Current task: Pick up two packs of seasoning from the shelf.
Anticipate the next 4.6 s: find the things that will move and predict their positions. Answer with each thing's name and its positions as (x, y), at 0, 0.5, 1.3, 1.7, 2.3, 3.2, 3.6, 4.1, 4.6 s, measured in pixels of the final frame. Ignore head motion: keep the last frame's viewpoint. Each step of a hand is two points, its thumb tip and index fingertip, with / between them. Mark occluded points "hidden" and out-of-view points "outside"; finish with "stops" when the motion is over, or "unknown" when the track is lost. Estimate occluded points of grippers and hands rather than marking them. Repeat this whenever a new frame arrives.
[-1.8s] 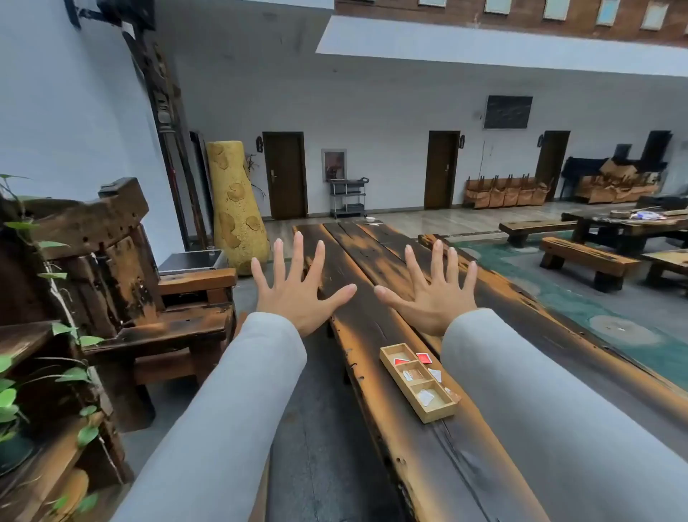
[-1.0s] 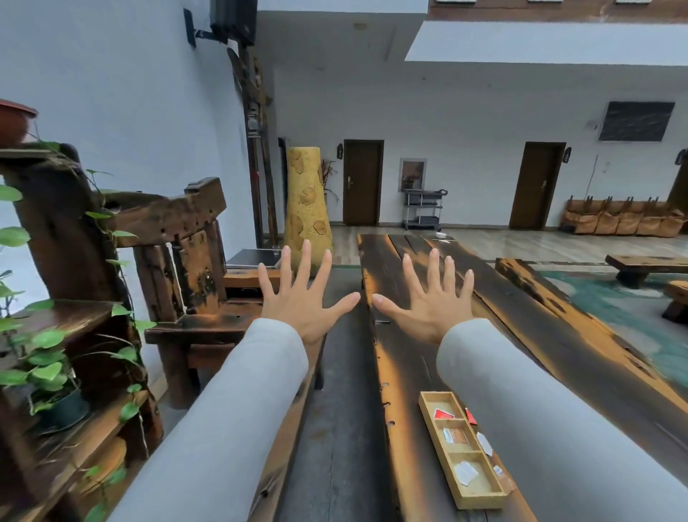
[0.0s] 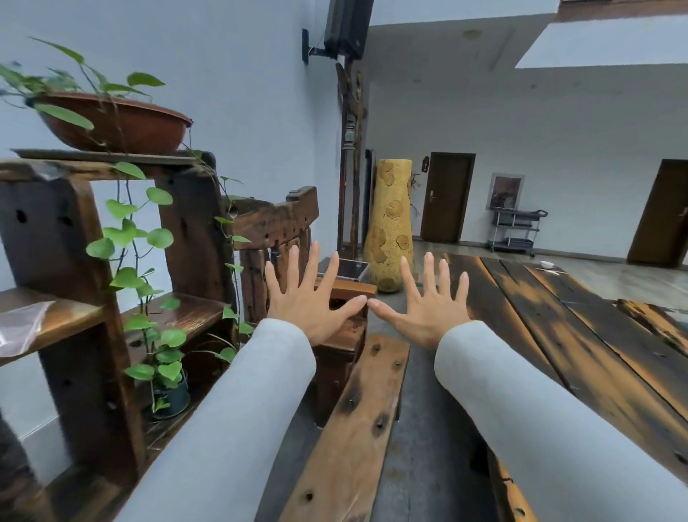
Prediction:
clear zip bag of red seasoning packets: (16, 328) (16, 328) (16, 328) (16, 328) (16, 328) outside outside outside outside
left hand: (363, 295)/(335, 249) (234, 290)/(207, 249) (135, 284)/(91, 254) (113, 298)/(57, 271) (8, 364)/outside outside outside outside outside
right hand: (372, 299)/(403, 255) (250, 287)/(283, 246) (141, 277)/(161, 244) (103, 286)/(106, 260) (50, 354)/(7, 306) outside outside outside outside

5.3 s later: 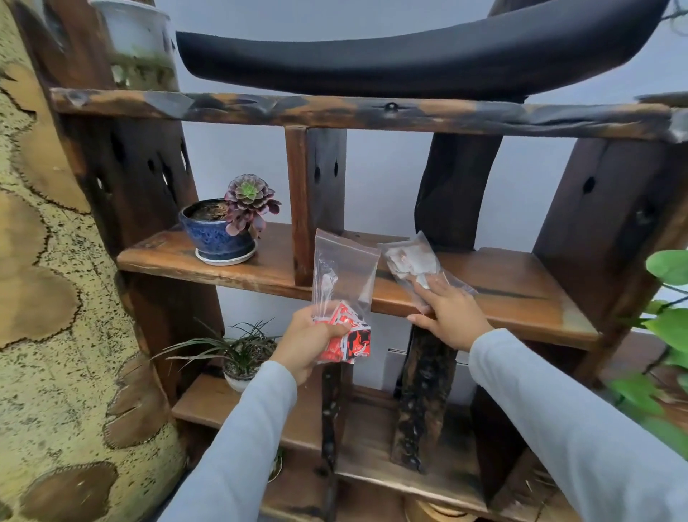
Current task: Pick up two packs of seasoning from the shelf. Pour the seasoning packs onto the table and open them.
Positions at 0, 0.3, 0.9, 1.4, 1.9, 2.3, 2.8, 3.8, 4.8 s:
clear zip bag of red seasoning packets: (344, 299) (345, 307) (398, 356) (442, 457) (444, 485) hidden hidden hidden hidden
clear zip bag for white and brown seasoning packets: (421, 269) (417, 281) (444, 370) (455, 382) (428, 383) (455, 426) outside outside hidden
bunch of white and brown seasoning packets: (413, 262) (417, 283) (438, 406) (465, 419) (447, 418) (468, 465) outside outside hidden
left hand: (350, 327)/(349, 307) (355, 333)/(355, 312) (405, 321)/(433, 343) (489, 427)/(478, 386) (484, 441)/(467, 393) (490, 461)/(487, 442) outside outside unknown
right hand: (411, 313)/(414, 280) (453, 302)/(441, 288) (451, 297)/(447, 318) (448, 301)/(477, 335) (495, 403)/(509, 363) (493, 479)/(494, 469) outside unknown

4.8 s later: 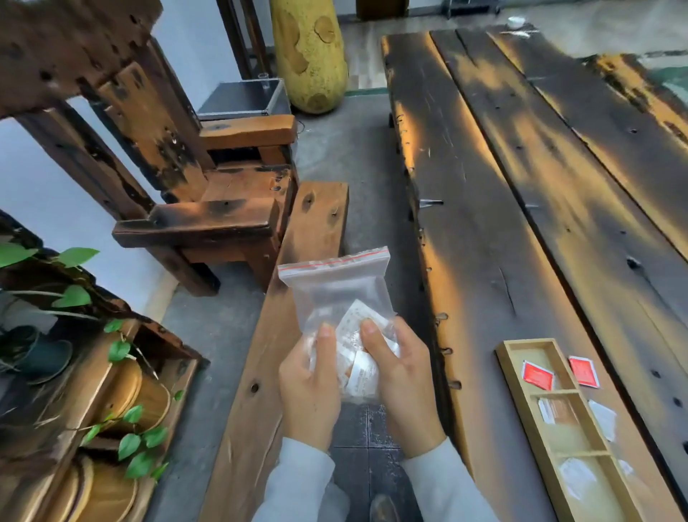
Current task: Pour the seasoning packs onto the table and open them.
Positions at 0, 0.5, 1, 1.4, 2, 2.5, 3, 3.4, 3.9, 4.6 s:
clear zip bag of red seasoning packets: hidden hidden hidden hidden hidden (560, 214) (589, 210) (581, 213) (583, 221) (542, 230)
clear zip bag for white and brown seasoning packets: (342, 323) (389, 242) (416, 209) (448, 214) (530, 207) (589, 240) (621, 228) (634, 235) (647, 234) (641, 247)
bunch of white and brown seasoning packets: (355, 350) (396, 263) (413, 229) (443, 232) (523, 226) (572, 250) (600, 235) (609, 238) (620, 238) (617, 251)
left hand: (326, 326)/(344, 331) (376, 240)/(392, 242) (405, 207)/(407, 219) (437, 208)/(449, 215) (520, 195)/(530, 206) (580, 215)/(577, 236) (606, 209)/(607, 220) (589, 193)/(584, 204) (587, 200)/(583, 209) (545, 243)/(542, 244)
right hand: (366, 323)/(359, 326) (409, 245)/(404, 245) (431, 216)/(425, 224) (461, 219)/(453, 226) (546, 217)/(539, 221) (604, 253)/(587, 253) (637, 241)/(615, 239) (657, 231)/(622, 252) (664, 243)/(644, 238) (661, 256)/(639, 253)

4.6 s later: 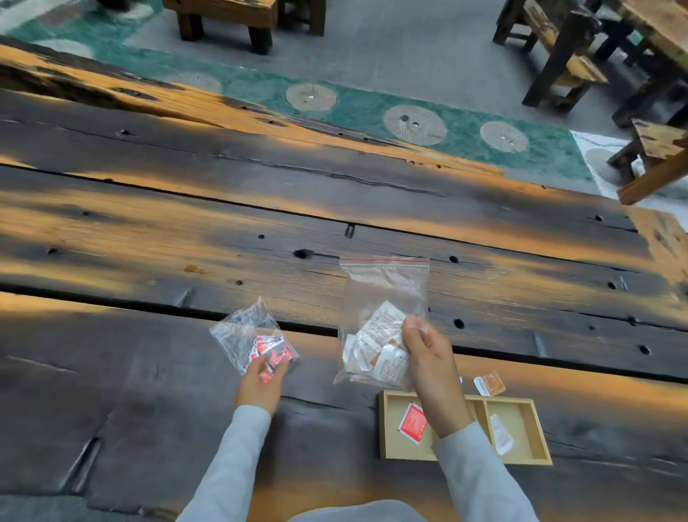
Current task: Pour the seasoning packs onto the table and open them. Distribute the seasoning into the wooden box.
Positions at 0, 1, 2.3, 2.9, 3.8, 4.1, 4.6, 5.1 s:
clear zip bag for white and brown seasoning packets: (382, 321) (493, 401) (546, 361) (529, 367) (563, 365) (571, 389) (567, 435) (574, 444)
bunch of white and brown seasoning packets: (378, 344) (476, 414) hidden hidden (577, 395) (601, 413) (589, 448) (562, 439)
left hand: (287, 360)/(279, 356) (481, 361)/(459, 384) (550, 352)/(547, 356) (495, 344)/(504, 358) (541, 334)/(551, 343) (531, 348)/(530, 350) (521, 417)/(519, 412) (521, 430)/(523, 424)
right hand: (406, 319)/(386, 326) (520, 388)/(510, 373) (541, 362)/(545, 353) (557, 363)/(565, 358) (581, 360)/(549, 354) (596, 389)/(577, 377) (599, 432)/(585, 416) (610, 442)/(600, 420)

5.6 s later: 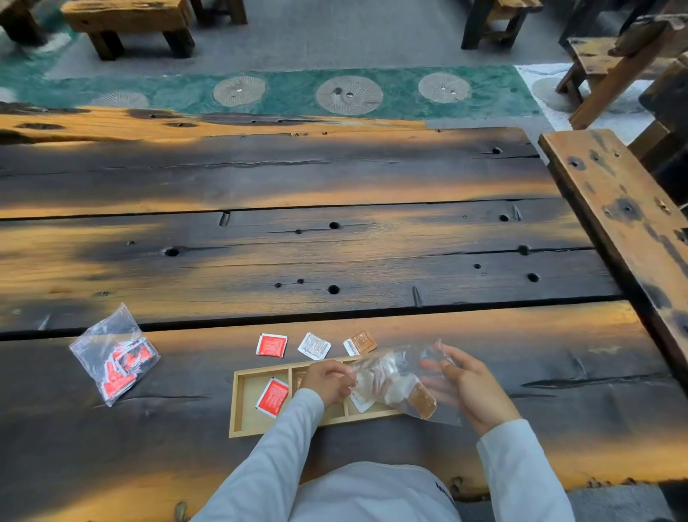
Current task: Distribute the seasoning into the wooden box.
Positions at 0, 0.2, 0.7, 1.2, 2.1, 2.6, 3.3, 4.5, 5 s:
clear zip bag for white and brown seasoning packets: (404, 382) (404, 379) (408, 380) (413, 380) (403, 360) (360, 345) (334, 348) (203, 253) (203, 253)
bunch of white and brown seasoning packets: (396, 387) (389, 385) (376, 387) (367, 387) stops
left hand: (352, 381)/(352, 376) (351, 380)/(351, 376) (353, 383)/(353, 379) (357, 385)/(357, 384) (342, 348)/(341, 349) (327, 335)/(322, 323) (284, 354)/(274, 331) (156, 295)/(126, 282) (130, 374)/(111, 360)
right hand: (442, 363)/(432, 349) (442, 361)/(432, 345) (438, 358)/(432, 341) (438, 356)/(426, 344) (447, 350)/(436, 336) (386, 348)/(410, 302) (319, 303)/(321, 298) (220, 354)/(225, 339) (207, 346)/(210, 335)

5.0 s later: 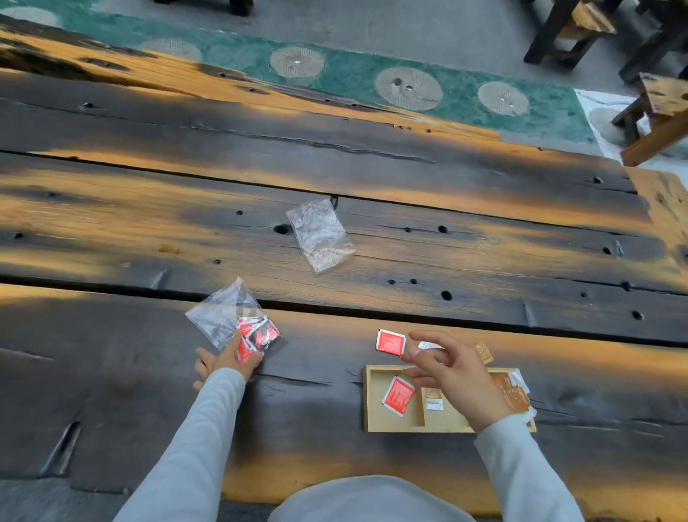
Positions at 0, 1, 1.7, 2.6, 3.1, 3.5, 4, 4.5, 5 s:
clear zip bag of red seasoning packets: (234, 321) (354, 321) (455, 371) (472, 366) (482, 373) (490, 367) (530, 376) (477, 355) (452, 384)
left hand: (265, 352)/(239, 333) (357, 341)/(358, 337) (440, 385)/(466, 366) (507, 365)/(501, 376) (498, 368)/(502, 377) (482, 362)/(485, 374) (595, 358)/(587, 371) (448, 327)/(452, 340) (423, 384)/(421, 385)
right hand: (410, 347)/(407, 335) (454, 355)/(449, 342) (509, 363)/(503, 355) (510, 388)/(512, 372) (517, 380)/(518, 368) (557, 365)/(557, 353) (525, 350)/(527, 363) (552, 356)/(519, 342) (506, 371)/(493, 364)

